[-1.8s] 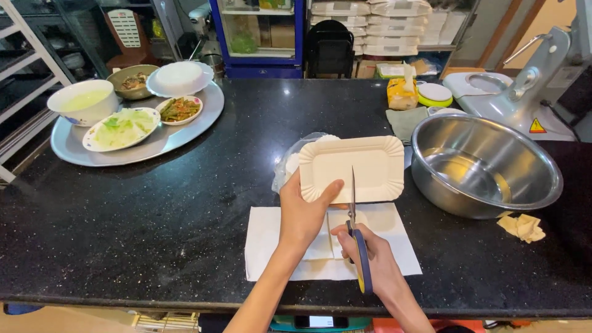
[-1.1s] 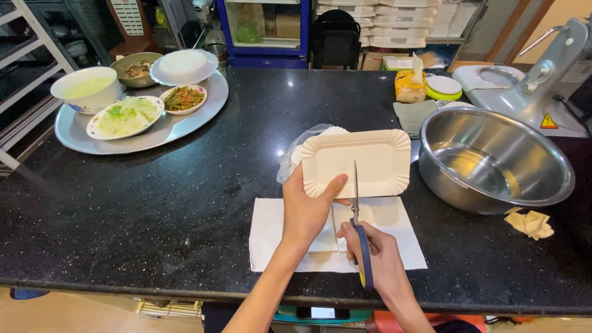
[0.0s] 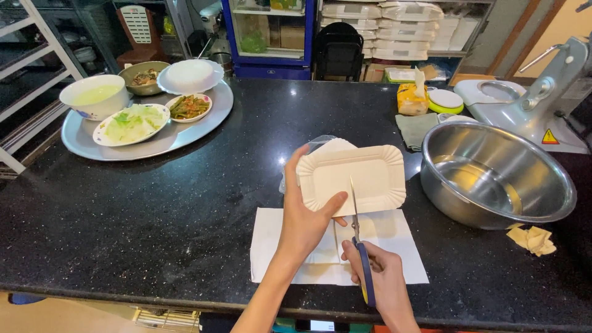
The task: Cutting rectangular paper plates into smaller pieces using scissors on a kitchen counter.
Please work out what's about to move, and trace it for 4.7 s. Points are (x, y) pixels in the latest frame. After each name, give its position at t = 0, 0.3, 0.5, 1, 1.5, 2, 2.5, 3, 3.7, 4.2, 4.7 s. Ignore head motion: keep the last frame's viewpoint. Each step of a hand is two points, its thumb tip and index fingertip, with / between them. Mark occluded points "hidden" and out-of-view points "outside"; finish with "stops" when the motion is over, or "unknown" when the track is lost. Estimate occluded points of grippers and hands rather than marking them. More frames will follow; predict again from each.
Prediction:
scissors with blue and yellow handles: (357, 237) (357, 237) (358, 241) (358, 239) (356, 239) (355, 242) (358, 248) (360, 250) (353, 246) (360, 255) (370, 274)
rectangular paper plate: (352, 180) (351, 181) (355, 185) (354, 196) (352, 197) (354, 199) (356, 203) (359, 202) (345, 207) (352, 213) (307, 221)
left hand: (342, 195)/(310, 148) (343, 196)/(320, 153) (344, 202)/(327, 157) (342, 214)/(323, 166) (341, 216)/(324, 168) (341, 219)/(324, 171) (343, 219)/(326, 171) (347, 218)/(330, 171) (332, 222)/(315, 174) (345, 229)/(329, 182) (317, 225)/(299, 183)
right hand: (344, 240)/(345, 264) (346, 241)/(343, 265) (345, 244)/(340, 266) (344, 238)/(339, 257) (344, 240)/(345, 266) (341, 241)/(340, 260) (341, 244)/(340, 261) (343, 245)/(340, 259) (334, 245)/(334, 261) (341, 256)/(348, 278) (355, 273)/(349, 294)

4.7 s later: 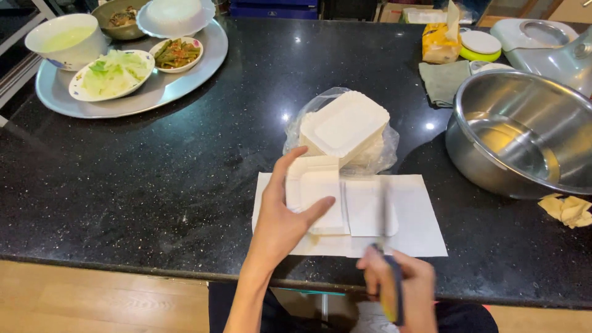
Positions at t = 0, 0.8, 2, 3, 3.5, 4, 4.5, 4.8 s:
scissors with blue and yellow handles: (384, 248) (404, 232) (423, 197) (425, 192) (425, 190) (420, 199) (482, 169) (472, 180)
rectangular paper plate: (316, 192) (329, 203) (332, 204) (335, 219) stops
rectangular paper plate: (345, 124) (345, 124) (345, 124) (345, 124) (349, 123) (351, 122) (389, 143) (392, 157)
left hand: (329, 199)/(308, 149) (341, 235)/(311, 180) (342, 237)/(313, 181) (357, 149)/(317, 115) (349, 146)/(314, 112) (337, 147)/(308, 115) (361, 176)/(337, 127) (349, 180)/(332, 123)
right hand: (368, 247)/(360, 268) (390, 230)/(387, 236) (406, 198)/(399, 202) (403, 193)/(402, 200) (403, 195)/(402, 201) (404, 200)/(400, 206) (456, 162)/(429, 173) (439, 177)/(428, 188)

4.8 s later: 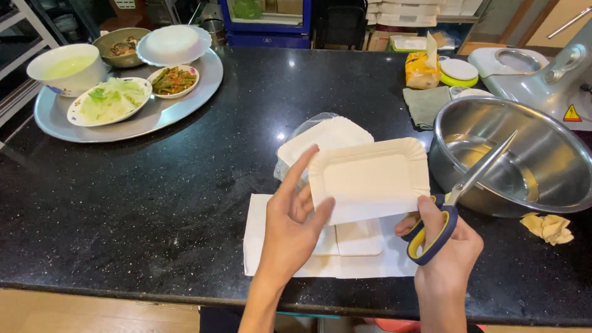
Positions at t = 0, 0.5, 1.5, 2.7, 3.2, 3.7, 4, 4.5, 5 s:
scissors with blue and yellow handles: (451, 200) (418, 202) (353, 211) (353, 215) stops
rectangular paper plate: (369, 180) (359, 167) (346, 136) (352, 156) stops
left hand: (334, 201)/(317, 148) (325, 178)/(315, 152) (319, 148)/(316, 125) (324, 159)/(323, 129) (322, 160)/(323, 131) (327, 163)/(326, 133) (326, 163)/(325, 136) (326, 164)/(325, 136) (343, 184)/(306, 118)
right hand: (421, 197)/(412, 208) (395, 200)/(386, 207) (336, 217)/(330, 218) (334, 220)/(331, 221) (334, 219)/(332, 227) (339, 218)/(340, 234) (339, 218)/(339, 238) (339, 217)/(346, 245) (340, 219)/(348, 245)

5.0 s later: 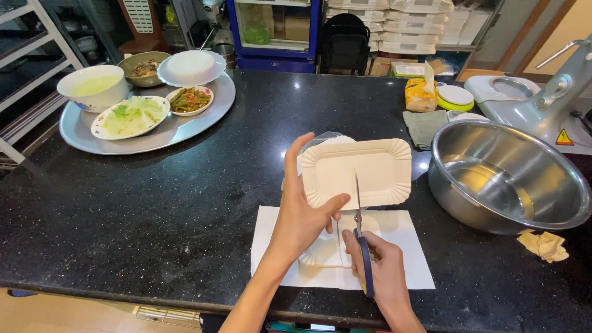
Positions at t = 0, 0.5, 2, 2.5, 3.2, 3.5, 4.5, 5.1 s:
scissors with blue and yellow handles: (359, 228) (361, 228) (368, 242) (356, 261) (420, 236) (419, 239) (417, 234) (402, 248)
rectangular paper plate: (356, 174) (361, 184) (368, 206) (327, 218) (320, 236) stops
left hand: (347, 197)/(315, 136) (348, 207)/(331, 153) (354, 231)/(338, 171) (341, 240)/(322, 184) (333, 269)/(303, 204) (327, 266)/(301, 208) (329, 266)/(306, 209) (330, 266)/(307, 211)
right hand: (344, 231)/(351, 257) (345, 229)/(347, 250) (347, 240)/(355, 256) (339, 258)/(348, 295) (404, 234)/(397, 262) (402, 236)/(394, 259) (402, 233)/(396, 256) (387, 251)/(386, 259)

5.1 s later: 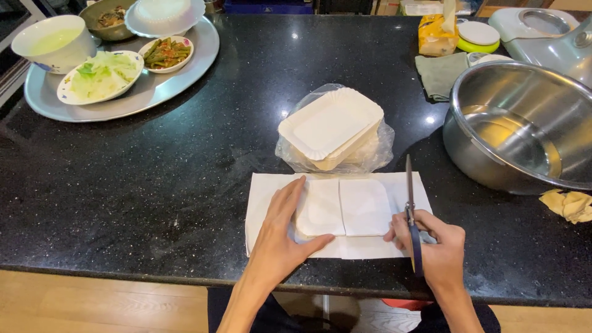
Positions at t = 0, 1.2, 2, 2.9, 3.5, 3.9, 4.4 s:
scissors with blue and yellow handles: (411, 215) (424, 202) (446, 193) (420, 184) (356, 184) (359, 190) (361, 192)
rectangular paper plate: (319, 207) (319, 223) stops
rectangular paper plate: (330, 123) (335, 121) (339, 127) (322, 68) (369, 85) (367, 116) (367, 124)
left hand: (331, 237)/(304, 178) (333, 148)/(289, 100) (325, 151)/(296, 106) (284, 107)/(271, 87) (331, 107)/(317, 84) (332, 132)/(322, 109) (332, 135)/(323, 110)
right hand: (394, 218)/(393, 227) (408, 203)/(400, 222) (426, 185)/(406, 197) (394, 188)/(384, 194) (339, 191)/(327, 186) (344, 195)/(330, 192) (344, 200)/(332, 195)

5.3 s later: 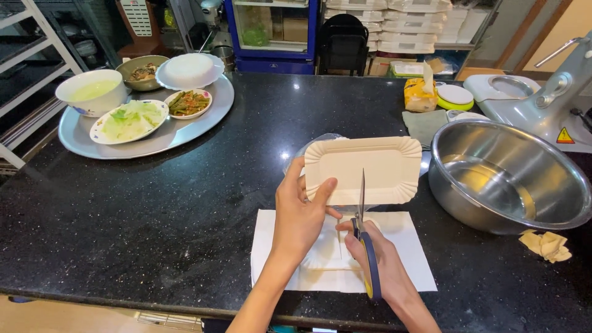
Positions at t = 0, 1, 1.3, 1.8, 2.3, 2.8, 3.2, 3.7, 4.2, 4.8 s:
scissors with blue and yellow handles: (361, 228) (359, 226) (360, 225) (360, 225) (361, 224) (361, 223) (362, 223) (365, 225) (365, 229) (376, 228)
rectangular paper plate: (363, 171) (362, 169) (362, 168) (361, 169) (357, 168) (356, 172) (359, 179) (364, 184) (364, 186) (374, 199)
left hand: (334, 178)/(329, 162) (333, 177)/(325, 157) (334, 176)/(326, 156) (333, 177)/(325, 156) (343, 190)/(320, 135) (343, 193)/(321, 139) (343, 201)/(327, 145) (349, 207)/(331, 148) (348, 208)/(330, 150) (356, 224)/(338, 161)
right hand: (345, 231)/(335, 231) (345, 229)/(341, 244) (345, 228)/(343, 246) (344, 228)/(347, 251) (345, 229)/(357, 259) (346, 225)/(344, 247) (346, 222)/(341, 242) (348, 223)/(349, 248) (347, 224)/(349, 250) (357, 232)/(359, 248)

